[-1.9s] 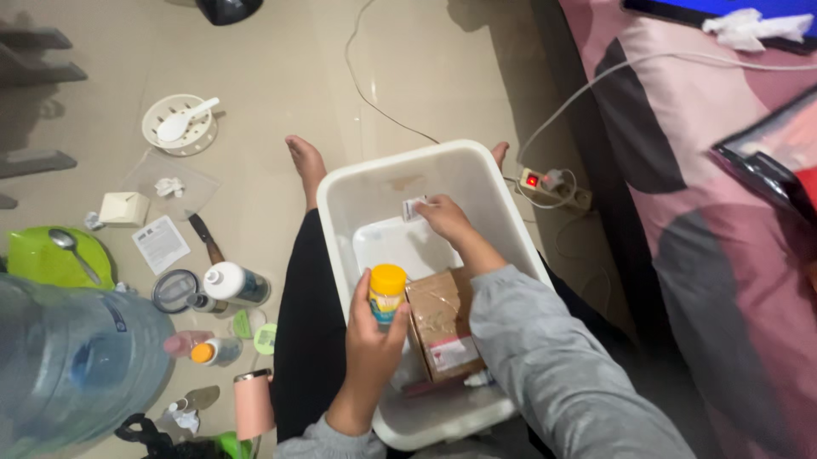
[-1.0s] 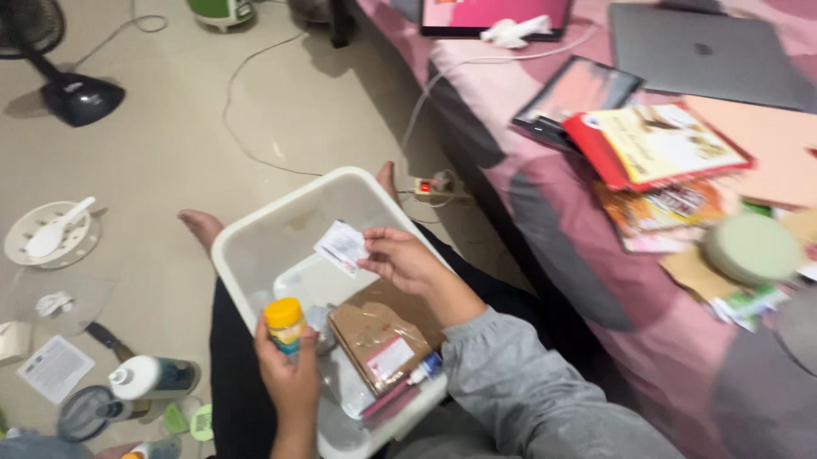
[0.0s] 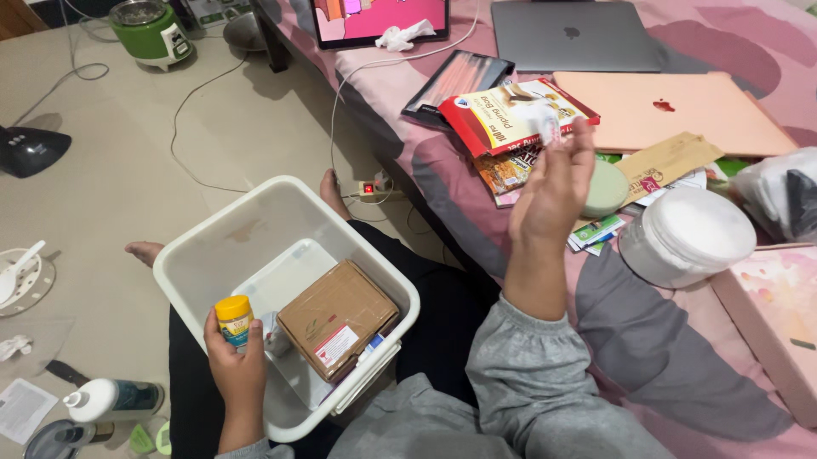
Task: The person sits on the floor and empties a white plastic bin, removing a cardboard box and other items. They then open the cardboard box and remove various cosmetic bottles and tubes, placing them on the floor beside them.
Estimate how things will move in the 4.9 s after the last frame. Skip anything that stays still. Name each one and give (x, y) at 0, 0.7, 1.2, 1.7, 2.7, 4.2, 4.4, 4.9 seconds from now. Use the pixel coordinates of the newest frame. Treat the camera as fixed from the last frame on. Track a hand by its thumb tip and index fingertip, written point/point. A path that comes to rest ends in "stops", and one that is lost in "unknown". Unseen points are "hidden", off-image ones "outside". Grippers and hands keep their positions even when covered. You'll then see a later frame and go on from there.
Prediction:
white plastic bin: (286, 303) (286, 303) (292, 286) (299, 282) (295, 288) stops
small jar with yellow lid: (234, 321) (408, 247) (621, 224) (646, 232) stops
small crumpled plastic bag: (272, 334) (272, 334) (272, 334) (272, 334) (262, 334) (530, 74) (534, 94) (534, 94)
left hand: (256, 322)/(215, 308) (434, 266)/(402, 223) (664, 249)/(626, 186) (661, 269)/(648, 191) (289, 387)/(278, 369) (328, 316)/(301, 310) (327, 307)/(273, 310) (307, 300)/(311, 312)
right hand: (561, 148)/(585, 123) (440, 270)/(449, 249) (407, 305)/(405, 290) (405, 317)/(400, 302) (269, 337)/(272, 335) (524, 90)/(541, 75) (405, 181)/(413, 165) (350, 311)/(365, 275)

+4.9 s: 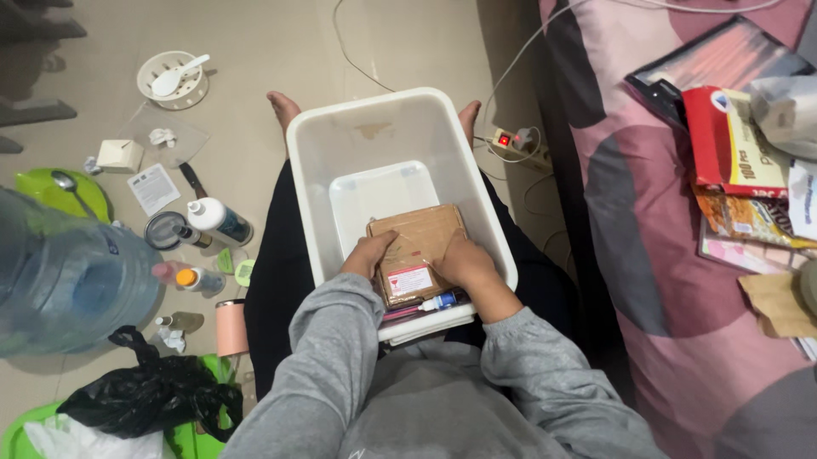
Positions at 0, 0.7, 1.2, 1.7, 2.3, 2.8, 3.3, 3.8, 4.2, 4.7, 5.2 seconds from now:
brown cardboard box: (419, 252) (414, 258) (411, 247) (401, 234) (396, 201) (282, 230) (243, 335) (247, 324) (235, 308) (219, 140) (232, 160)
bunch of combs and a small tube: (421, 307) (421, 307) (421, 307) (421, 307) (421, 307) (382, 309) (396, 317) (405, 310) (411, 279) (426, 262) (412, 258)
left hand: (395, 230)/(392, 241) (370, 221)/(358, 238) (379, 221)/(364, 227) (374, 212)/(341, 218) (335, 201)/(347, 187) (206, 266)/(231, 237) (159, 379)/(196, 348) (170, 372)/(203, 342) (172, 361)/(205, 328) (187, 178)/(215, 169) (221, 169)/(213, 201)
right hand: (432, 263)/(461, 234) (425, 267)/(471, 227) (433, 258)/(458, 233) (443, 243)/(448, 233) (498, 205)/(500, 192) (413, 321)/(398, 297) (430, 317)/(423, 312) (414, 324)/(407, 318) (415, 293)/(412, 291) (440, 274)/(428, 276) (430, 245)/(415, 249)

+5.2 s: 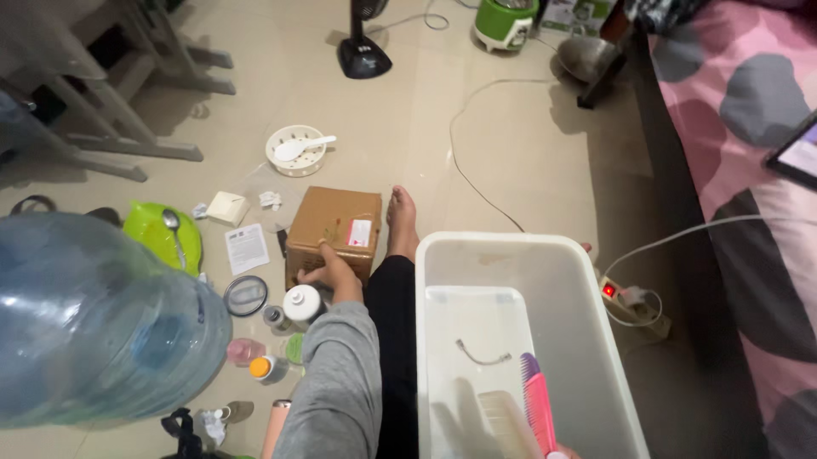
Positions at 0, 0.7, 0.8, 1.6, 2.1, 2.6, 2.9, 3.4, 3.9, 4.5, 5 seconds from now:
brown cardboard box: (334, 233) (353, 228) stops
bunch of combs and a small tube: (526, 411) outside outside hidden outside outside stops
thin metal bracelet: (483, 357) (483, 357) (483, 357) (483, 357) (483, 357) (483, 357) (483, 357) (460, 352) (809, 398) hidden hidden
left hand: (323, 242)/(302, 267) (387, 251)/(367, 239) (434, 282)/(395, 262) outside outside (622, 452)/(620, 400) (454, 363)/(439, 335) (443, 383)/(434, 355) (445, 366)/(441, 349) (451, 361)/(445, 343) (459, 356)/(452, 337)
right hand: (558, 409)/(530, 399) outside outside unknown

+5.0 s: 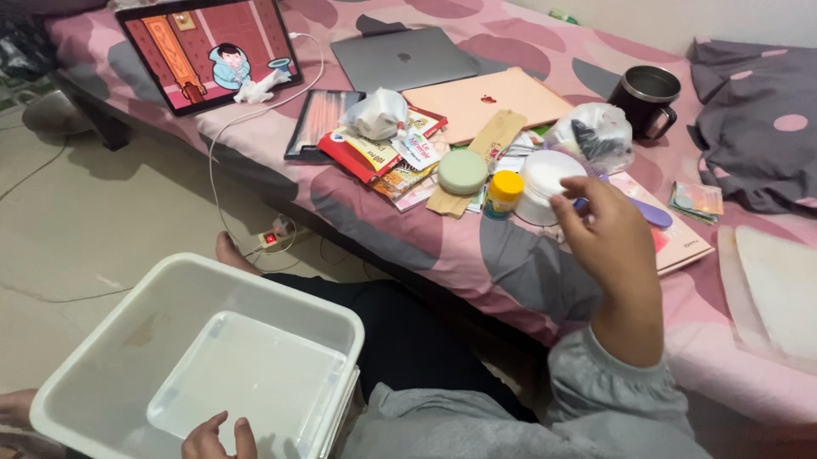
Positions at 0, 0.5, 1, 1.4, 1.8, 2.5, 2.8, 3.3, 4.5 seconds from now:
white plastic bin: (204, 367) (204, 367) (204, 367) (234, 361) (250, 374) (225, 406) (208, 414) (190, 418) (209, 406)
crumpled white tissue: (262, 87) (262, 87) (295, 81) (244, 162) (269, 219) (248, 355) (189, 336) (203, 312) hidden
left hand: (240, 420)/(220, 416) (240, 428)/(213, 427) (238, 436)/(219, 441) (187, 442)/(139, 455) (192, 441)/(164, 422) outside outside outside outside
right hand: (551, 200)/(564, 183) (338, 195)/(340, 181) (260, 95)/(277, 82) (283, 138)/(256, 144) (305, 185)/(281, 195) (247, 363)/(242, 341) (197, 345)/(191, 344) (211, 316)/(216, 312) (202, 364)/(196, 364)

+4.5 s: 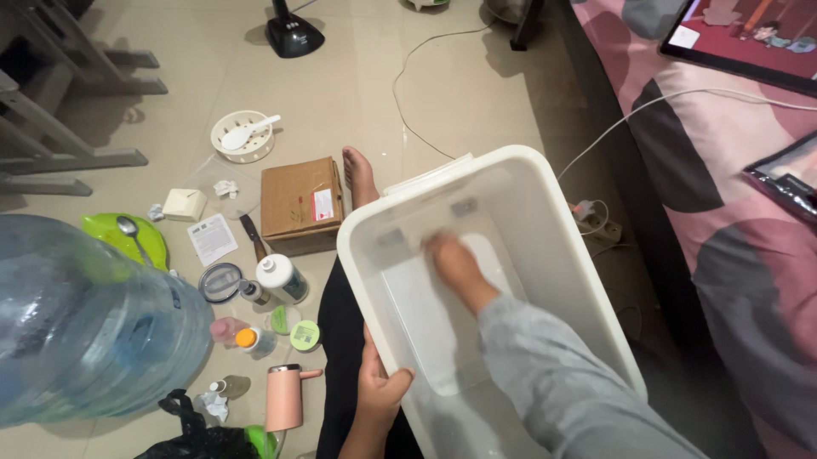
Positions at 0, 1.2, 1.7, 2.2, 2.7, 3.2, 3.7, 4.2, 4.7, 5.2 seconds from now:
white plastic bin: (485, 312) (476, 306) (475, 293) (477, 286) (476, 293) (474, 290) (479, 292) (479, 294) (476, 296) (478, 289)
crumpled white tissue: hidden hidden (471, 241) (496, 281) (469, 325) (440, 372) (458, 352) (429, 368) (442, 376) (454, 370)
left hand: (405, 372)/(382, 312) (411, 364)/(387, 308) (411, 360)/(387, 305) (418, 357)/(400, 303) stops
right hand: (434, 251)/(429, 247) (491, 281)/(491, 280) (478, 262)/(469, 256) (504, 299)/(496, 294) (509, 336)/(507, 335) (447, 374)/(445, 372) (466, 358)/(464, 354) (434, 369)/(426, 361) (449, 381)/(452, 382) (475, 369)/(473, 369)

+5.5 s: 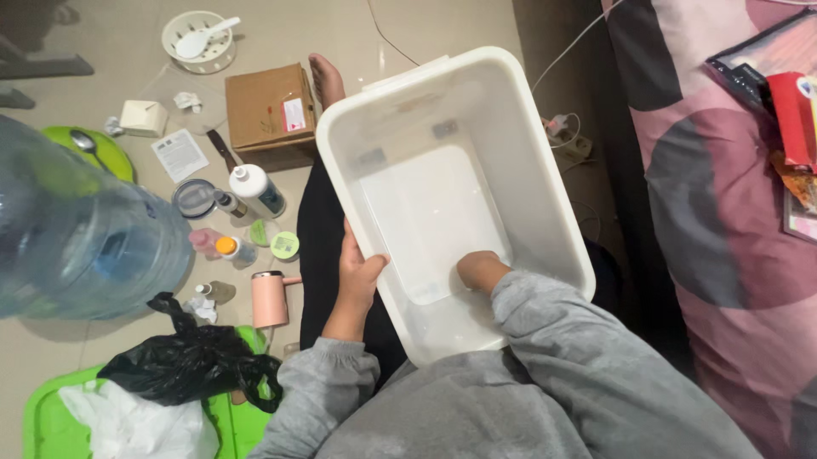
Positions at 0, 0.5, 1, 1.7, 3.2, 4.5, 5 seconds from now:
crumpled white tissue: (441, 262) (456, 244) (474, 252) (417, 273) (198, 303) (215, 307) (215, 307)
left hand: (382, 258)/(366, 205) (375, 224)/(360, 181) (442, 278)/(439, 229) (414, 288)/(412, 277) (203, 308)/(201, 311) (318, 136)/(298, 152) (282, 143)/(268, 163)
right hand: (479, 280)/(473, 281) (462, 249)/(449, 227) (478, 256)/(466, 229) (414, 268)/(406, 269) (457, 311)/(444, 306) (442, 304)/(442, 300) (445, 300)/(444, 299)

